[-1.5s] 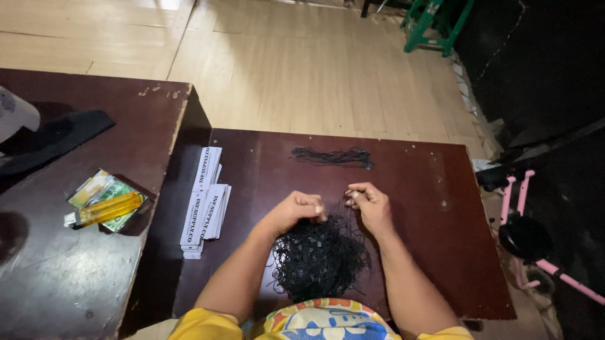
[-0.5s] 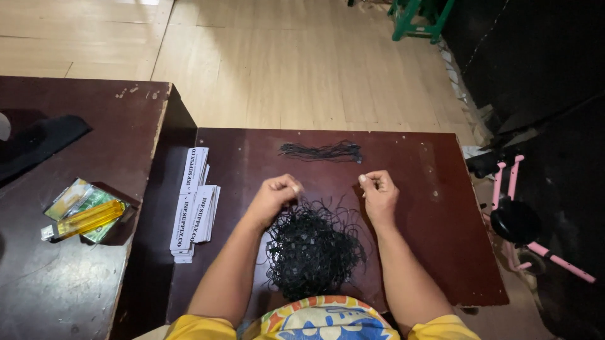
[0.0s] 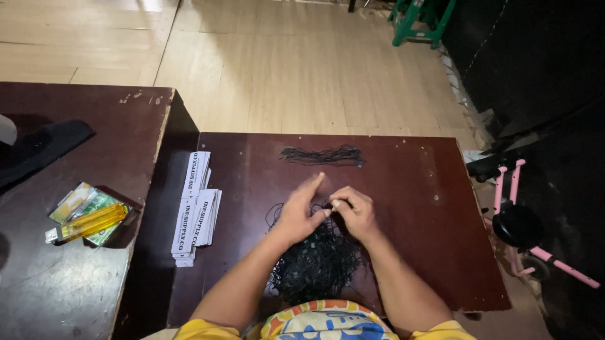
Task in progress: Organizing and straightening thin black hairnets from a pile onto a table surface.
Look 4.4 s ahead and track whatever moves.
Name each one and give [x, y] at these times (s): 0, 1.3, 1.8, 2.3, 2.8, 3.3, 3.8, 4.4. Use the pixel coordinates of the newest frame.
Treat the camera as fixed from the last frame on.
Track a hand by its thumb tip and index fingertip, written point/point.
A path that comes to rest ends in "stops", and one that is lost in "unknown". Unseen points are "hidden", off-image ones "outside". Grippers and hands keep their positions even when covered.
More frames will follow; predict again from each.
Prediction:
thin black hairnet strand: [323, 207] [320, 182] [324, 178] [324, 165] [326, 174] stops
left hand: [328, 213]/[323, 173] [275, 183]/[278, 180] [293, 191]/[287, 174] [304, 185]/[286, 166] [316, 197]/[310, 176] [320, 197]/[313, 174] [302, 184]/[290, 163] [312, 187]/[300, 168]
right hand: [333, 199]/[329, 198] [369, 185]/[362, 182] [361, 186]/[359, 178] [348, 184]/[362, 170] [343, 187]/[346, 176] [346, 188]/[344, 177] [357, 184]/[363, 169] [360, 184]/[367, 169]

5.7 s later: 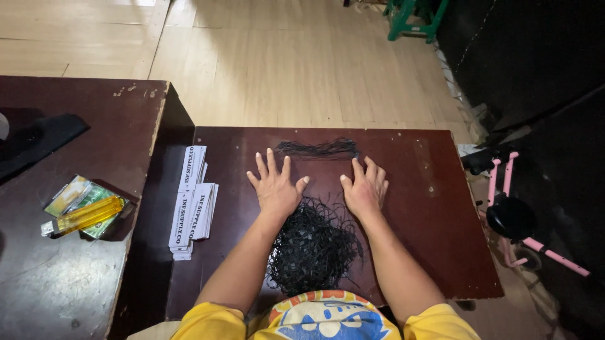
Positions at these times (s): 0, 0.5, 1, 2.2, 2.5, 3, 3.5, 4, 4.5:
thin black hairnet strand: hidden hidden hidden [314, 198] [322, 204] [329, 200] [330, 199] [338, 194] [333, 193]
left hand: [308, 180]/[286, 161] [303, 178]/[285, 156] [286, 177]/[281, 163] [307, 198]/[298, 198] [322, 203]/[318, 179] [316, 205]/[317, 206] [330, 214]/[332, 192] [321, 226]/[332, 214] [311, 200]/[297, 200]
right hand: [343, 179]/[354, 162] [346, 178]/[356, 160] [319, 225]/[312, 216] [327, 204]/[322, 199] [324, 204]/[323, 196] [340, 189]/[341, 185] [333, 187]/[334, 185] [365, 174]/[365, 172] [368, 173]/[367, 173]

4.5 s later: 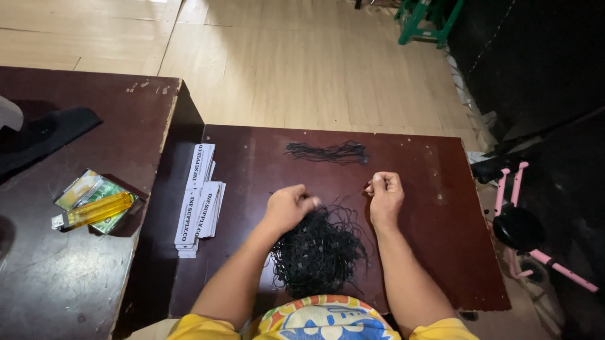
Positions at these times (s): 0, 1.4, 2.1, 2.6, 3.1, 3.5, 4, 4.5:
thin black hairnet strand: [340, 196] [337, 200] [325, 182] [325, 179] [324, 177] [324, 177] [323, 178] [320, 198]
left hand: [319, 203]/[304, 202] [342, 227]/[345, 196] [291, 179]/[288, 180] [274, 179]/[278, 168] [291, 187]/[291, 174] [293, 188]/[292, 172] [304, 187]/[298, 183] [320, 195]/[322, 197]
right hand: [377, 178]/[376, 178] [339, 193]/[337, 193] [365, 182]/[365, 177] [381, 182]/[378, 177] [357, 189]/[353, 181] [357, 189]/[354, 181] [349, 190]/[343, 183] [325, 199]/[323, 195]

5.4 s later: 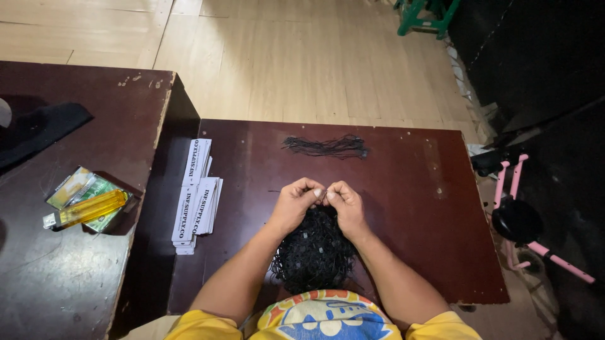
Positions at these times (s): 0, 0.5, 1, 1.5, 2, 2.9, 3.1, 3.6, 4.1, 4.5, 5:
right hand: [329, 192]/[328, 198] [330, 191]/[329, 194] [325, 195]/[325, 199] [322, 199]/[324, 204] [325, 195]/[325, 199] [325, 195]/[332, 184] [325, 196]/[331, 184] [325, 196]/[328, 183] [327, 194]/[330, 186] [331, 187]/[337, 180] [320, 196]/[322, 191]

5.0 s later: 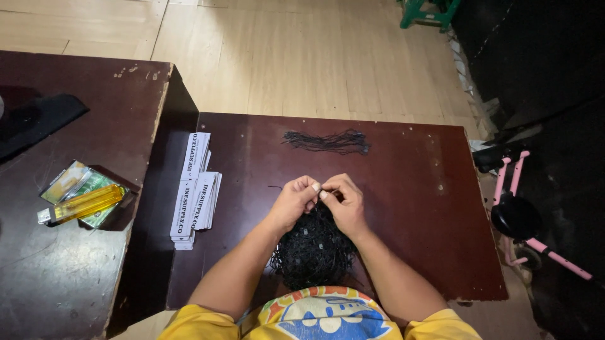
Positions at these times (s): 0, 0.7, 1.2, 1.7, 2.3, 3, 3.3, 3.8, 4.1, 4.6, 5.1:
thin black hairnet strand: [320, 190] [323, 188] [321, 188] [323, 190] [323, 190] [315, 184] [313, 185] [318, 179] [322, 171] [322, 172] [328, 191]
left hand: [319, 184]/[318, 189] [319, 185]/[318, 190] [321, 185]/[319, 190] [319, 186]/[318, 192] [316, 184]/[316, 189] [311, 176]/[311, 180] [303, 173]/[302, 175] [295, 171]/[289, 163] [289, 168]/[283, 160] [286, 166]/[284, 162] [330, 203]/[334, 170]
right hand: [321, 192]/[323, 187] [334, 183]/[330, 186] [323, 191]/[324, 185] [331, 185]/[330, 192] [338, 182]/[337, 186] [319, 199]/[321, 181] [320, 195]/[320, 197] [343, 180]/[339, 180] [354, 174]/[351, 174] [362, 172]/[360, 166] [333, 192]/[327, 186]

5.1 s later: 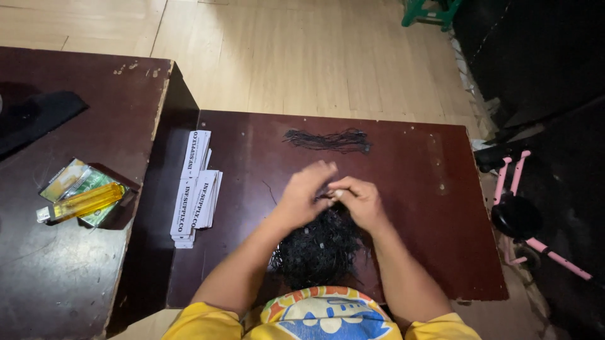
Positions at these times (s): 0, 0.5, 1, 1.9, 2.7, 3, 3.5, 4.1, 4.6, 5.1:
thin black hairnet strand: [329, 190] [326, 167] [325, 163] [328, 157] [328, 152] hidden hidden hidden hidden hidden
left hand: [331, 202]/[335, 168] [295, 169]/[286, 169] [282, 167]/[282, 163] [307, 176]/[292, 154] [305, 173]/[287, 146] [299, 174]/[299, 162] [310, 182]/[308, 169] [310, 184]/[313, 175] [323, 191]/[327, 174] [325, 199]/[328, 197]
right hand: [334, 191]/[328, 185] [364, 169]/[363, 165] [367, 170]/[366, 163] [361, 176]/[361, 165] [360, 175]/[361, 162] [341, 191]/[339, 186] [340, 186]/[343, 188] [314, 217]/[312, 213] [323, 203]/[324, 203] [335, 190]/[333, 188]

